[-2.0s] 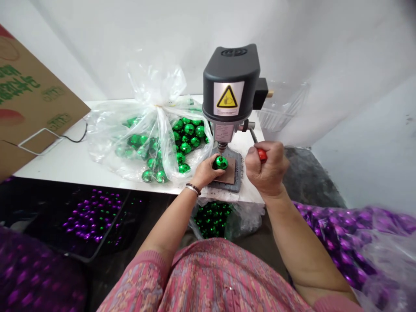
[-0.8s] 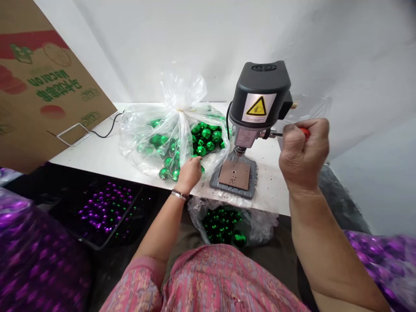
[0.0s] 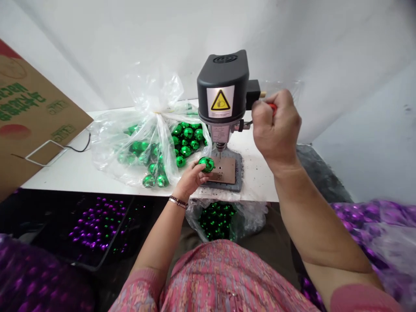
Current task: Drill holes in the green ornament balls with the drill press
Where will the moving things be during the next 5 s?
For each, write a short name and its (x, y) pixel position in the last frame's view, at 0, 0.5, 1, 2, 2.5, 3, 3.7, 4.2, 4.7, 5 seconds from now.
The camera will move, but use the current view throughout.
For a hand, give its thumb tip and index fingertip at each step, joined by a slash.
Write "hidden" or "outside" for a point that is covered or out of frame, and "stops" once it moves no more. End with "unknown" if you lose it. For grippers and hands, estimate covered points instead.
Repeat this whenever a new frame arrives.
drill press lever with red knob: (270, 107) (272, 79) (273, 80) (258, 151) (255, 160) (273, 109) (269, 119) stops
shiny green ornament ball: (206, 165) (214, 163) (220, 163) (221, 164) (220, 164) (218, 184) hidden hidden hidden hidden
shiny green ornament ball: (181, 161) (181, 161) (181, 161) (181, 161) (181, 161) (181, 161) (185, 159) (206, 166) (213, 164) (218, 163)
left hand: (206, 164)/(204, 162) (218, 165)/(215, 158) (225, 170)/(219, 156) (225, 170)/(219, 156) (225, 171)/(220, 156) (219, 193)/(221, 171) (189, 165)/(184, 154) (204, 164)/(206, 158) (217, 164)/(213, 156) (223, 169)/(218, 157)
right hand: (256, 99)/(263, 110) (257, 73)/(267, 86) (257, 73)/(270, 85) (247, 149)/(248, 146) (247, 154)/(248, 153) (259, 98)/(267, 111) (257, 112)/(259, 120) (256, 110)/(258, 119) stops

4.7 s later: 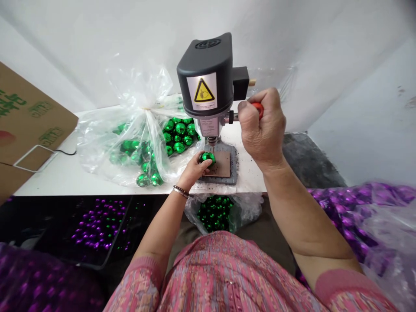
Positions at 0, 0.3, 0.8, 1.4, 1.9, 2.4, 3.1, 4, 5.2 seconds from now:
drill press lever with red knob: (256, 109) (255, 111) (254, 127) (249, 146) (253, 135) (260, 108) (255, 112) (260, 65) (250, 142)
shiny green ornament ball: (207, 159) (212, 158) (214, 158) (214, 158) (215, 159) (219, 203) hidden hidden hidden
shiny green ornament ball: (179, 147) (179, 147) (179, 147) (179, 147) (179, 147) (179, 147) (182, 148) (208, 158) (215, 158)
left hand: (211, 159)/(207, 151) (217, 163)/(212, 151) (220, 164)/(214, 150) (220, 164)/(215, 150) (220, 164)/(214, 150) (203, 177)/(204, 163) (190, 151)/(182, 142) (212, 162)/(207, 152) (218, 166)/(214, 149)
right hand: (242, 100)/(245, 109) (241, 102)/(243, 109) (240, 121)/(243, 125) (240, 142)/(239, 141) (243, 129)/(243, 131) (246, 97)/(248, 109) (242, 106)/(247, 114) (244, 56)/(256, 71) (238, 140)/(240, 138)

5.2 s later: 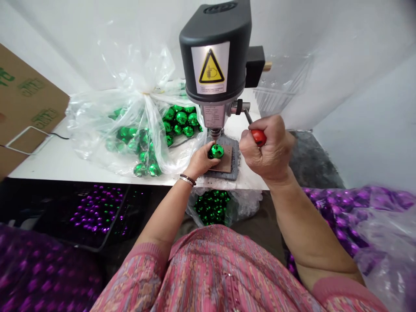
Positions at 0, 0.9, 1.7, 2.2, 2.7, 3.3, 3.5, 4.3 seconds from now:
drill press lever with red knob: (258, 137) (280, 87) (277, 94) (275, 95) (284, 46) (284, 48) (276, 91) (257, 142)
shiny green ornament ball: (216, 152) (211, 161) hidden hidden hidden hidden hidden hidden
shiny green ornament ball: (168, 140) (168, 140) (171, 140) (197, 154) (208, 152) (215, 151) stops
left hand: (218, 160)/(216, 142) (215, 169)/(214, 149) (173, 145)/(169, 135) (196, 151)/(197, 145) (213, 152)/(210, 145) (220, 159)/(212, 142) stops
right hand: (245, 133)/(247, 131) (263, 73)/(271, 87) (260, 89)/(264, 95) (259, 85)/(263, 97) (265, 33)/(282, 56) (263, 33)/(283, 55) (253, 85)/(268, 93) (248, 137)/(247, 133)

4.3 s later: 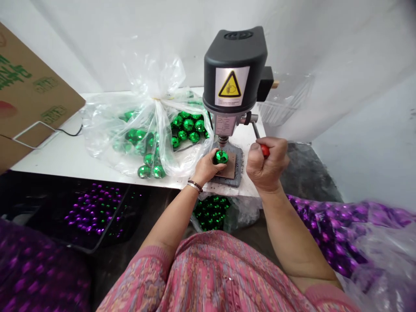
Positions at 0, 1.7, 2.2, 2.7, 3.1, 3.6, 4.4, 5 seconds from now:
drill press lever with red knob: (264, 151) (279, 121) (280, 130) (284, 128) (280, 126) (278, 126) (289, 87) (290, 65)
clear plastic bag of green balls: (148, 133) hidden (154, 115) (152, 134) (143, 130) stops
shiny green ornament ball: hidden hidden hidden (185, 156) (185, 156) (182, 155) (198, 168) (213, 156)
right hand: (256, 146)/(255, 142) (263, 115)/(265, 119) (264, 126)/(266, 125) (266, 126)/(268, 127) (265, 123)/(268, 122) (262, 121)/(266, 123) (272, 76)/(278, 94) (277, 50)/(286, 74)

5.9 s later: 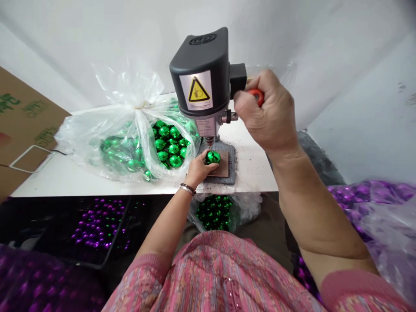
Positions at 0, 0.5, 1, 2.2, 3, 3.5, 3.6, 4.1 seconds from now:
drill press lever with red knob: (255, 97) (249, 138) (248, 147) (258, 109) (256, 101) (258, 64) (258, 64) (259, 70)
shiny green ornament ball: (176, 161) (176, 161) (176, 161) (173, 153) (201, 163) (207, 160) (209, 159) (213, 157)
left hand: (218, 165)/(210, 150) (219, 165)/(211, 150) (218, 165)/(212, 150) (180, 158)/(183, 151) (203, 167)/(198, 157) (210, 164)/(207, 153) (212, 165)/(209, 152) (218, 164)/(215, 149)
right hand: (238, 94)/(251, 101) (236, 135)/(239, 136) (237, 143)/(239, 140) (244, 101)/(247, 111) (242, 90)/(246, 104) (240, 55)/(255, 69) (239, 54)/(256, 68) (239, 59)/(256, 73)

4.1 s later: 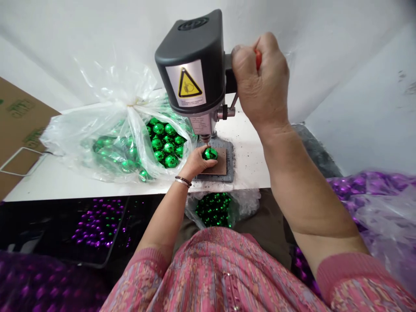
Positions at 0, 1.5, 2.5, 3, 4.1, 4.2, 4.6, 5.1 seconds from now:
drill press lever with red knob: (256, 60) (246, 144) (253, 105) (252, 106) (251, 112) (250, 122) (245, 142) (242, 151)
shiny green ornament ball: (170, 161) (170, 161) (178, 159) (179, 157) (211, 156) stops
left hand: (216, 162)/(212, 146) (216, 162)/(212, 147) (180, 160)/(176, 156) (182, 159)/(180, 151) (214, 163)/(209, 146) stops
right hand: (233, 48)/(253, 63) (235, 138)/(236, 136) (239, 100)/(245, 107) (237, 100)/(240, 107) (235, 106)/(238, 112) (234, 116)/(238, 120) (234, 140)/(234, 137) (234, 149)/(234, 143)

